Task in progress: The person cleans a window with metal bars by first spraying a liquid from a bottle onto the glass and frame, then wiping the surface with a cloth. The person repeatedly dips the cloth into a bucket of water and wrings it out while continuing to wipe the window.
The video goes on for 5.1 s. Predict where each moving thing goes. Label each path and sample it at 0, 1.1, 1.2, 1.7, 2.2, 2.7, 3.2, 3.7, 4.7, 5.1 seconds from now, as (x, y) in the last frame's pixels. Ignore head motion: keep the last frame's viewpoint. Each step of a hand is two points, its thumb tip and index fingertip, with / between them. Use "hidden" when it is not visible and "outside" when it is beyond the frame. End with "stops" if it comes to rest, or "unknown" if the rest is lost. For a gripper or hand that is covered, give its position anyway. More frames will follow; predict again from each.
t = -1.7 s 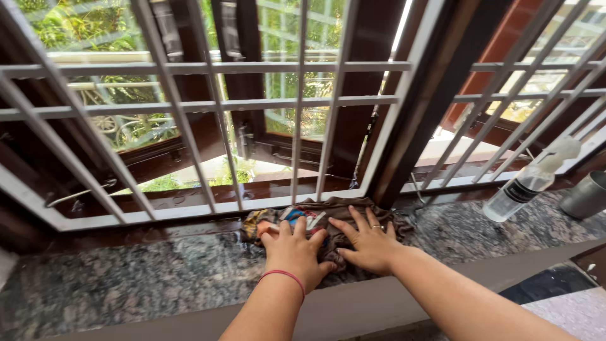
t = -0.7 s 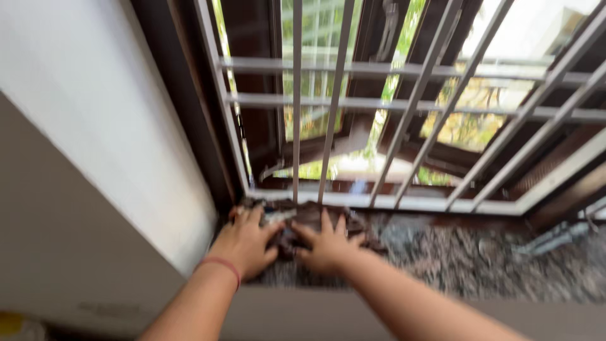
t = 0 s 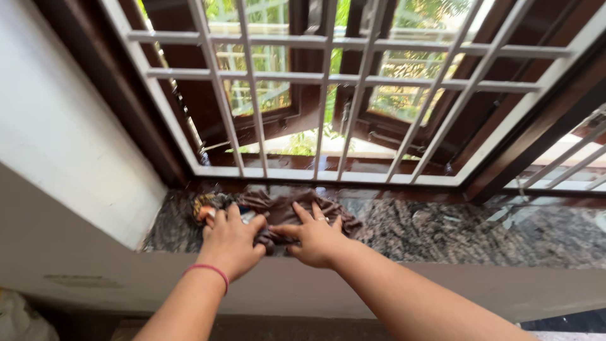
brown printed cloth: (275, 216) (479, 211) (479, 212) (475, 211) (461, 212) (374, 204) (352, 199) (425, 160) (396, 166) (373, 139)
left hand: (260, 250)/(262, 223) (506, 255)/(489, 209) (507, 252)/(491, 209) (498, 250)/(485, 210) (469, 238)/(468, 205) (369, 233)/(372, 203) (333, 206)/(348, 200) (425, 182)/(431, 172) (387, 157)/(388, 159) (349, 151)/(356, 143)
right hand: (289, 255)/(271, 231) (490, 220)/(496, 198) (483, 224)/(497, 199) (480, 231)/(495, 202) (475, 232)/(477, 205) (390, 230)/(385, 205) (374, 215)/(369, 201) (450, 175)/(444, 146) (393, 181)/(395, 178) (374, 151)/(370, 148)

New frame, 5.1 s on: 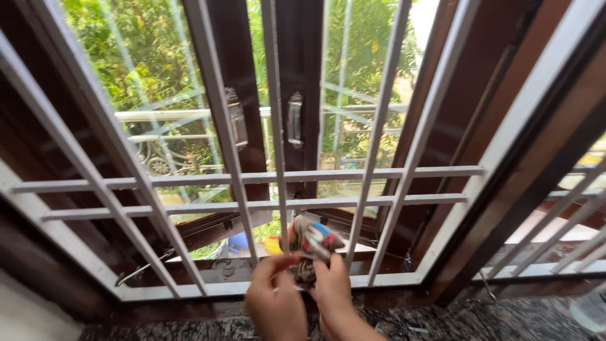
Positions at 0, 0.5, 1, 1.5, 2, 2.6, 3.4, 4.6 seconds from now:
brown printed cloth: (312, 248) (283, 243) (294, 252) (290, 240) (293, 259) (283, 246) (302, 268) (222, 226)
left hand: (283, 271)/(292, 258) (279, 215)/(288, 230) (301, 228)/(303, 244) (293, 213)/(302, 220) (297, 225)/(296, 227) (272, 233)/(267, 241) (294, 263)/(306, 254) (219, 219)/(214, 201)
right hand: (318, 258)/(315, 253) (295, 241)/(286, 240) (292, 238)/(295, 243) (285, 222)/(288, 229) (310, 228)/(301, 233) (300, 239)/(308, 231) (323, 272)/(323, 261) (309, 241)/(302, 232)

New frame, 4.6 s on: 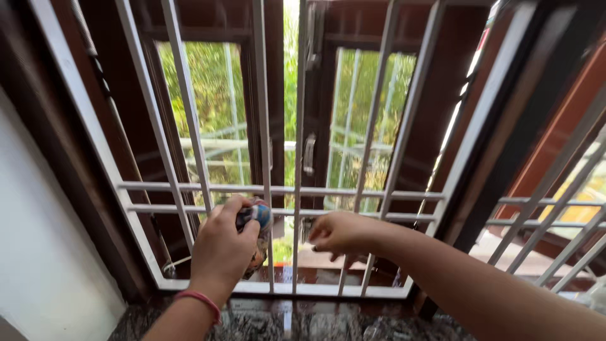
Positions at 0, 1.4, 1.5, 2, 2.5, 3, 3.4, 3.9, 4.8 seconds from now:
brown printed cloth: (254, 227) (416, 51) (397, 44) (399, 18) (392, 80) (378, 156) (389, 81) (412, 20) (384, 157)
left hand: (253, 221)/(249, 209) (345, 18)/(334, 27) (342, 8)/outside (368, 11)/(361, 14) (364, 72)/(368, 85) (352, 150)/(350, 146) (351, 62)/(343, 57) (421, 4)/(387, 16) (384, 149)/(361, 150)
right hand: (317, 247)/(311, 241) outside outside/(454, 5) outside/(415, 15) (426, 67)/(406, 74) (411, 141)/(395, 138) (424, 51)/(413, 58) outside/(431, 19) (401, 145)/(401, 145)

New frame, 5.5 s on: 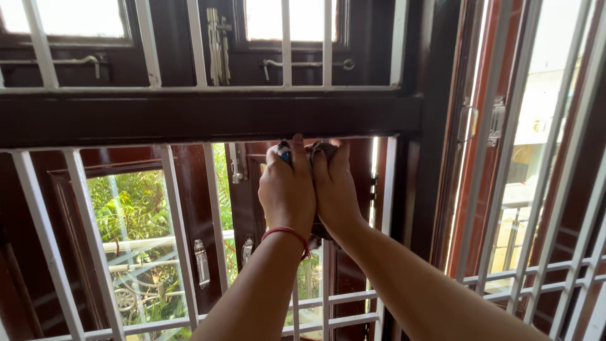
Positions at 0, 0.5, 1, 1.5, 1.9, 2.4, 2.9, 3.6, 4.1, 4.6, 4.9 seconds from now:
brown printed cloth: (312, 159) (316, 203) (321, 287) outside outside outside outside outside outside outside (243, 273)
left hand: (298, 140)/(289, 157) (310, 189)/(303, 197) (313, 284)/(290, 276) outside (324, 340)/(302, 336) outside outside outside outside outside (232, 262)/(193, 252)
right hand: (319, 147)/(323, 143) (322, 200)/(323, 196) (332, 276)/(340, 269) outside (339, 336)/(348, 324) outside outside outside outside outside (260, 248)/(281, 244)

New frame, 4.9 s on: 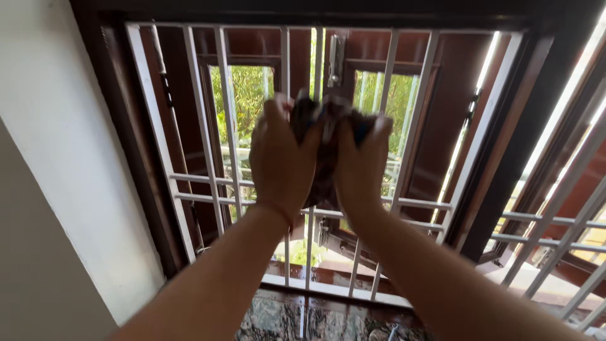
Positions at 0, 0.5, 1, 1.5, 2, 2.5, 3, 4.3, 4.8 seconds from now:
brown printed cloth: (325, 137) (305, 93) (301, 110) (302, 176) (300, 82) (293, 80) (294, 180) (297, 241) (297, 285)
left hand: (318, 123)/(291, 110) (282, 70)/(268, 74) (278, 83)/(284, 94) (280, 140)/(280, 150) (285, 29)/(265, 44) (292, 56)/(268, 57) (293, 164)/(277, 159) (296, 241)/(286, 235) (294, 280)/(283, 276)
right hand: (341, 121)/(359, 125) (323, 67)/(339, 77) (316, 90)/(332, 89) (319, 149)/(329, 150) (319, 46)/(322, 47) (307, 59)/(312, 76) (299, 163)/(316, 170) (301, 242)/(313, 238) (304, 277)/(306, 272)

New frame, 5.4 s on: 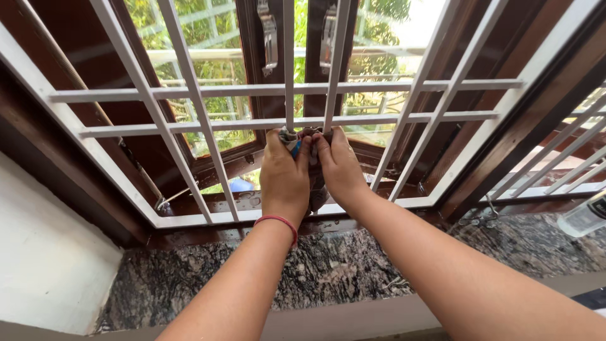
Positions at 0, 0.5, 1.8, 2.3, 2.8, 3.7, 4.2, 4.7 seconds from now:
brown printed cloth: (312, 159) (308, 193) outside outside outside outside outside (145, 71)
left hand: (306, 141)/(285, 139) (304, 183)/(286, 178) outside outside outside outside outside (110, 35)/(86, 36)
right hand: (320, 139)/(326, 138) (310, 183)/(312, 175) outside outside outside outside outside (163, 55)/(184, 54)

